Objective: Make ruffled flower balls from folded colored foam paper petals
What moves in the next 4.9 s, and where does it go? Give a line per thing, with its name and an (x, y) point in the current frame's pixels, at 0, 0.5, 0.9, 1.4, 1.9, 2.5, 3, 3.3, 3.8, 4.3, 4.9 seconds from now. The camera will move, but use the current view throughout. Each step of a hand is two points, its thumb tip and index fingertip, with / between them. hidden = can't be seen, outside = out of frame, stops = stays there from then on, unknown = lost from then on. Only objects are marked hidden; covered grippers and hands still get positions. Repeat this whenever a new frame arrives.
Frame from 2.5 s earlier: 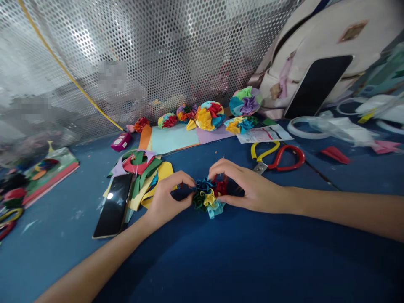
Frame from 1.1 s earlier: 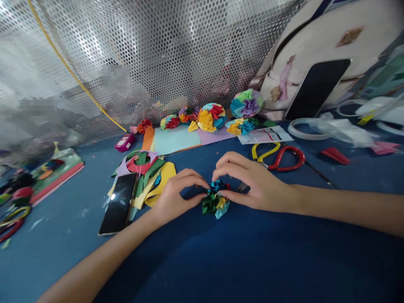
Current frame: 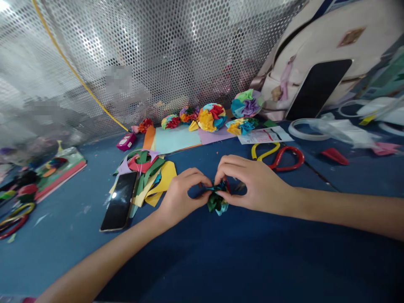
multicolored ruffled petal bunch: (218, 198) (220, 198) (221, 196) (222, 202) (224, 203) stops
left hand: (207, 189)/(212, 190) (210, 187)/(213, 188) (209, 192)/(211, 188) (209, 196)/(210, 197) (211, 193)/(212, 196) (214, 194)/(213, 193) (206, 191)/(215, 193) (215, 194)/(212, 195) (206, 194)/(215, 195) (210, 192)/(207, 185) (213, 195)/(209, 190)
right hand: (219, 188)/(220, 186) (218, 183)/(224, 185) (218, 180)/(222, 184) (216, 187)/(220, 191) (220, 188)/(225, 191) stops

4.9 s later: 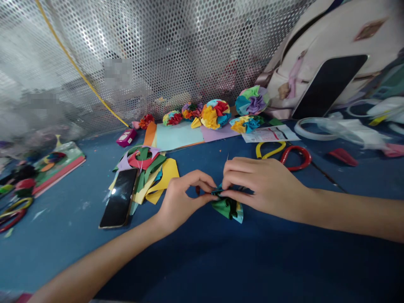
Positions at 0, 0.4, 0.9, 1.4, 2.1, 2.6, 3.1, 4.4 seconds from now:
multicolored ruffled petal bunch: (228, 205) (229, 208) (230, 209) (232, 210) (232, 210) (234, 211) (234, 210) (219, 206)
thin sewing needle: (227, 158) (227, 158) (227, 158) (227, 158) (227, 158) (227, 158) (227, 158) (223, 169)
left hand: (218, 194)/(214, 188) (219, 198)/(216, 189) (218, 197)/(215, 189) (219, 199)/(217, 190) (214, 199)/(214, 188) (215, 201)/(216, 187) (215, 199)/(218, 175) (211, 185)/(214, 192)
right hand: (221, 187)/(229, 190) (219, 189)/(229, 190) (221, 189)/(219, 191) (219, 192)/(221, 190) (220, 187)/(225, 189) (220, 190)/(221, 191) (221, 189)/(224, 191) (224, 163)/(224, 164)

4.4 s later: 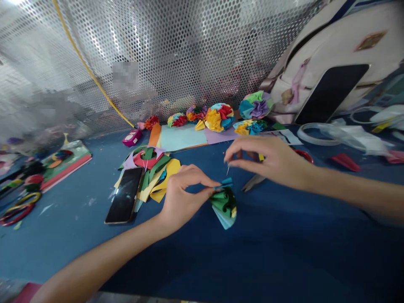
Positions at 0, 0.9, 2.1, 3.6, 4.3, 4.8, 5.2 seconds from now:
multicolored ruffled petal bunch: (224, 204) (214, 193) (221, 199) (214, 199) (214, 203) (228, 205) (228, 211)
thin sewing needle: (228, 168) (228, 176) (218, 183) (223, 182) (221, 182) (235, 190) hidden
left hand: (216, 183)/(219, 190) (206, 176)/(212, 180) (224, 183)/(222, 187) (214, 184)/(216, 190) (210, 184)/(210, 187) (221, 186)/(225, 189) (218, 187)/(227, 191)
right hand: (229, 163)/(229, 165) (237, 162)/(237, 167) (240, 173)/(234, 181) (230, 178)/(230, 180) (219, 180)/(219, 183) (234, 182)/(236, 188) (235, 190)/(235, 188)

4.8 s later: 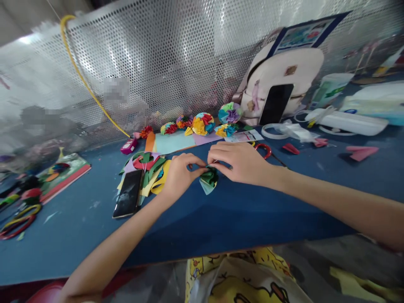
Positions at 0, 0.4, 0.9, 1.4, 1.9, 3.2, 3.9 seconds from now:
multicolored ruffled petal bunch: (209, 179) (209, 183) (208, 183) (207, 186) (207, 187) (207, 187) (204, 171)
thin sewing needle: (210, 165) hidden hidden hidden (211, 170) hidden (229, 132)
left hand: (204, 169)/(206, 169) (203, 170)/(208, 171) (204, 172)/(206, 174) (202, 172)/(208, 173) (200, 173)/(206, 174) (202, 173)/(207, 176) (190, 168)/(195, 165)
right hand: (210, 162)/(212, 166) (211, 167)/(212, 167) (210, 168)/(211, 169) (213, 166)/(215, 170) (212, 168)/(218, 170) (211, 170)/(213, 174) (233, 131)/(227, 133)

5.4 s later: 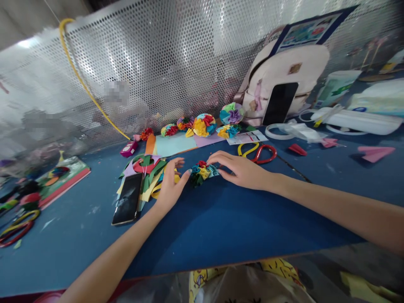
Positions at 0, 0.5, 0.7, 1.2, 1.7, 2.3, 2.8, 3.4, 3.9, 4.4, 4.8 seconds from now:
yellow folded petal: (189, 133) (189, 133) (189, 133) (189, 133) (189, 133) (189, 133) (189, 133) (184, 131) (187, 144) (203, 167) (203, 178)
left hand: (189, 170)/(185, 162) (198, 171)/(196, 159) (195, 174)/(195, 155) (203, 184)/(207, 164) (206, 188)/(206, 159) (207, 189)/(210, 162) (207, 186)/(207, 161) (183, 166)/(185, 151) (182, 165)/(182, 155) (206, 181)/(195, 166) (204, 182)/(198, 175)
right hand: (220, 170)/(208, 166) (217, 171)/(202, 162) (212, 189)/(198, 161) (217, 167)/(215, 136) (218, 169)/(213, 140) (218, 168)/(211, 141) (216, 167)/(204, 144) (181, 139)/(178, 133) (186, 145)/(184, 142) (212, 165)/(212, 157) (210, 187)/(207, 172)

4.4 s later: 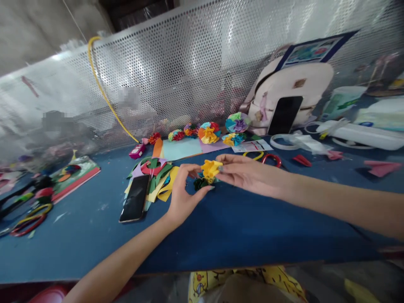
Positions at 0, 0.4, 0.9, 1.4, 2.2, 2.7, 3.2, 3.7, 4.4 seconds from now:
yellow folded petal: (211, 170) (211, 180) (218, 183) (224, 183) (217, 201) (223, 199) (233, 195) (235, 197) (211, 193)
left hand: (213, 184)/(203, 169) (211, 185)/(206, 178) (213, 187)/(215, 180) (213, 184)/(217, 185) (213, 194)/(213, 192) (205, 188)/(197, 162) (204, 182)/(199, 160) (204, 179)/(202, 164) (203, 181)/(203, 167)
right hand: (219, 169)/(219, 162) (217, 189)/(214, 175) (221, 188)/(216, 174) (223, 190)/(218, 178) (223, 195)/(223, 197) (227, 191)/(226, 193) (235, 188)/(234, 190) (236, 190)/(235, 192) (213, 184)/(212, 186)

